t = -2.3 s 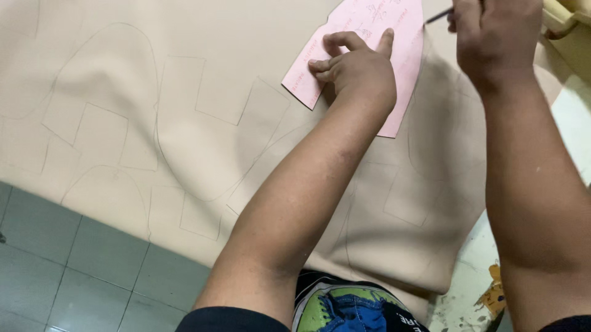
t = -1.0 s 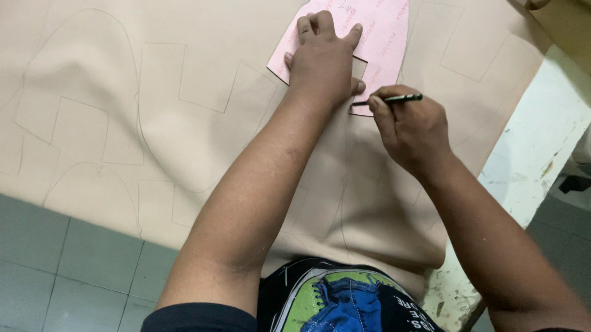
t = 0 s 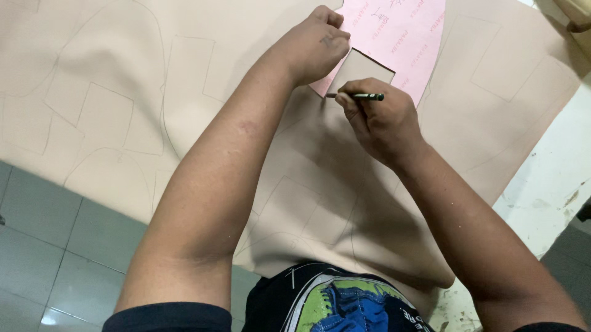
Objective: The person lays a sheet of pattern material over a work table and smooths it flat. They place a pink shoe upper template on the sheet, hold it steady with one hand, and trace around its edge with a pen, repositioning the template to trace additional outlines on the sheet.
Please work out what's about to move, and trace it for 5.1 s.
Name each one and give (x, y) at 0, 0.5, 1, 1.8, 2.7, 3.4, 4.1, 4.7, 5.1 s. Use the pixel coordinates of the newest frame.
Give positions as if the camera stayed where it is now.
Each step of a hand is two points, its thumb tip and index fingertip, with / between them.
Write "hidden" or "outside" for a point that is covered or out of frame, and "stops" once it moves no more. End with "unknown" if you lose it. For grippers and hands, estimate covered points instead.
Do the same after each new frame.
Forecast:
pink shoe upper template: (383, 32) (387, 34) (388, 40) (326, 62) (203, 183) (272, 0) stops
dark green pencil: (356, 96) (334, 91) (381, 190) (340, 305) (284, 206) (334, 37) (335, 41) stops
left hand: (341, 44)/(343, 41) (357, 18)/(342, 22) (340, 78)/(333, 46) (290, 92)/(278, 72) (119, 129)/(126, 114) outside outside outside outside
right hand: (340, 96)/(346, 94) (322, 91)/(322, 86) (377, 200)/(380, 183) (329, 315)/(340, 291) (268, 195)/(267, 188) (314, 52)/(331, 27) (312, 54)/(333, 26) (316, 54)/(334, 21) (323, 57)/(335, 27)

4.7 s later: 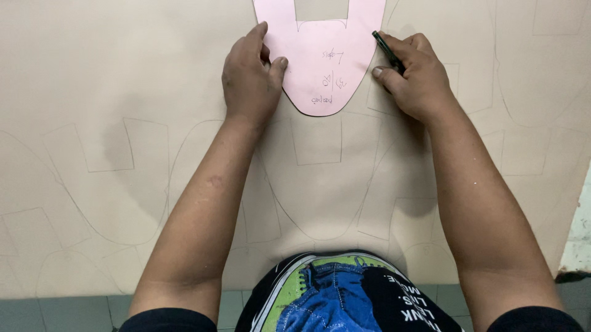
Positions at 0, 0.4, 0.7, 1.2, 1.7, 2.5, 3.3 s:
left hand: (281, 62)/(263, 27) (278, 65)/(268, 41) (275, 65)/(267, 43) (273, 68)/(273, 54) stops

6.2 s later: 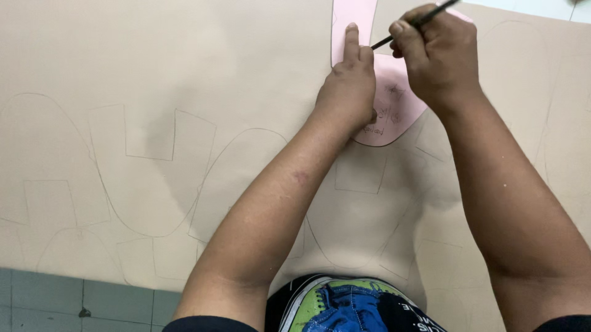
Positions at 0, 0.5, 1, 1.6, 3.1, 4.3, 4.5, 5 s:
pink shoe upper template: (390, 78) (394, 77) (393, 79) (390, 78) (350, 75) (284, 57) stops
dark green pencil: (416, 22) hidden hidden (439, 143) (427, 140) (342, 132) (343, 131) (348, 130)
left hand: (363, 114)/(363, 62) (353, 89)/(398, 60) (350, 89)/(397, 60) (362, 112)/(372, 46) (270, 80)/(284, 57) (213, 108)/(218, 85) (211, 114)/(217, 91) (215, 116)/(221, 98)

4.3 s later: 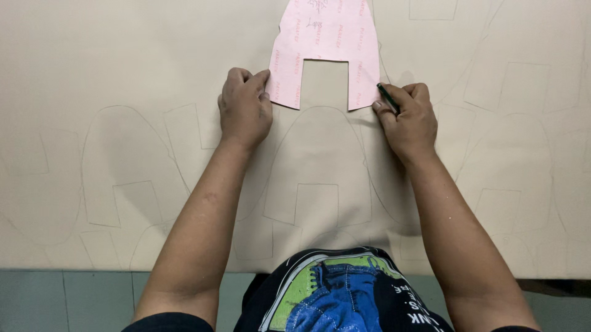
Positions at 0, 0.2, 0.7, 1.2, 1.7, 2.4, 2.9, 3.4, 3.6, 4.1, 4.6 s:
pink shoe upper template: (326, 39) (326, 40) (327, 42) (326, 41) (326, 42) (326, 41) (326, 41) (326, 42) (327, 42) (325, 31) (328, 25)
dark green pencil: (389, 100) (389, 99) (394, 97) (395, 96) (395, 98) (391, 97) (389, 97) (389, 97) (387, 96) (419, 35) (195, 131)
left hand: (264, 97)/(266, 76) (263, 103)/(266, 81) (267, 104)/(270, 87) (266, 104)/(269, 86) (265, 103)/(270, 87) (268, 99)/(269, 84) (267, 98)/(270, 85) (268, 99)/(270, 85) (269, 99)/(280, 86) (357, 85)/(346, 39) (357, 80)/(348, 40)
right hand: (376, 105)/(382, 88) (377, 105)/(384, 88) (381, 104)/(387, 89) (381, 104)/(384, 89) (381, 104)/(384, 90) (377, 103)/(386, 91) (377, 103)/(385, 90) (378, 102)/(383, 88) (377, 103)/(381, 90) (402, 38)/(397, 47) (248, 115)/(222, 78)

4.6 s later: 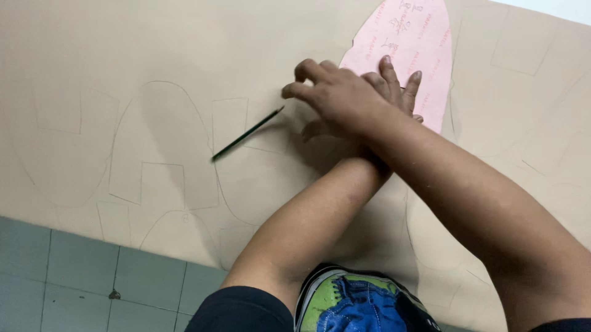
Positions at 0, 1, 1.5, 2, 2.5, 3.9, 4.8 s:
pink shoe upper template: (404, 53) (407, 46) (403, 47) (376, 48) (400, 59) (421, 78) (404, 69)
dark green pencil: (248, 134) (330, 68) (330, 68) outside outside (448, 158) (403, 116)
left hand: (419, 115)/(422, 74) (407, 126)/(410, 97) (421, 106)/(420, 74) (392, 112)/(410, 51) (409, 123)/(427, 37) (410, 118)/(419, 47) (356, 67)/(412, 52)
right hand: (304, 129)/(288, 87) (320, 81)/(325, 80) (318, 79)/(331, 76) outside/(373, 3) outside (430, 152)/(432, 154) (385, 112)/(391, 112)

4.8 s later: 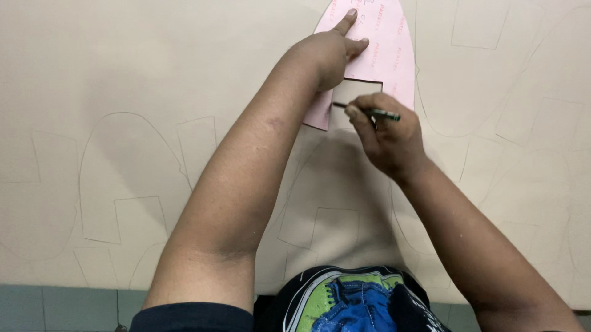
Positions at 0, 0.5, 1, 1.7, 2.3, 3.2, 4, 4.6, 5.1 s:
pink shoe upper template: (365, 57) (365, 59) (367, 61) (357, 75) (263, 261) (232, 69) (248, 73) (246, 72) (243, 71)
dark green pencil: (368, 111) (358, 142) (392, 166) (410, 236) (416, 238) (421, 243) (301, 127) (295, 98) (297, 97)
left hand: (315, 62)/(370, 38) (311, 64)/(367, 40) (321, 82)/(366, 44) (312, 116)/(303, 93) (186, 254)/(195, 240) (192, 62)/(171, 27) (212, 71)/(189, 32) (210, 73)/(179, 19) (208, 70)/(177, 17)
right hand: (350, 108)/(356, 107) (339, 140)/(344, 138) (371, 167)/(371, 166) (384, 254)/(416, 229) (382, 253)/(414, 230) (381, 253)/(413, 236) (292, 142)/(304, 125) (286, 123)/(297, 84) (293, 124)/(298, 83)

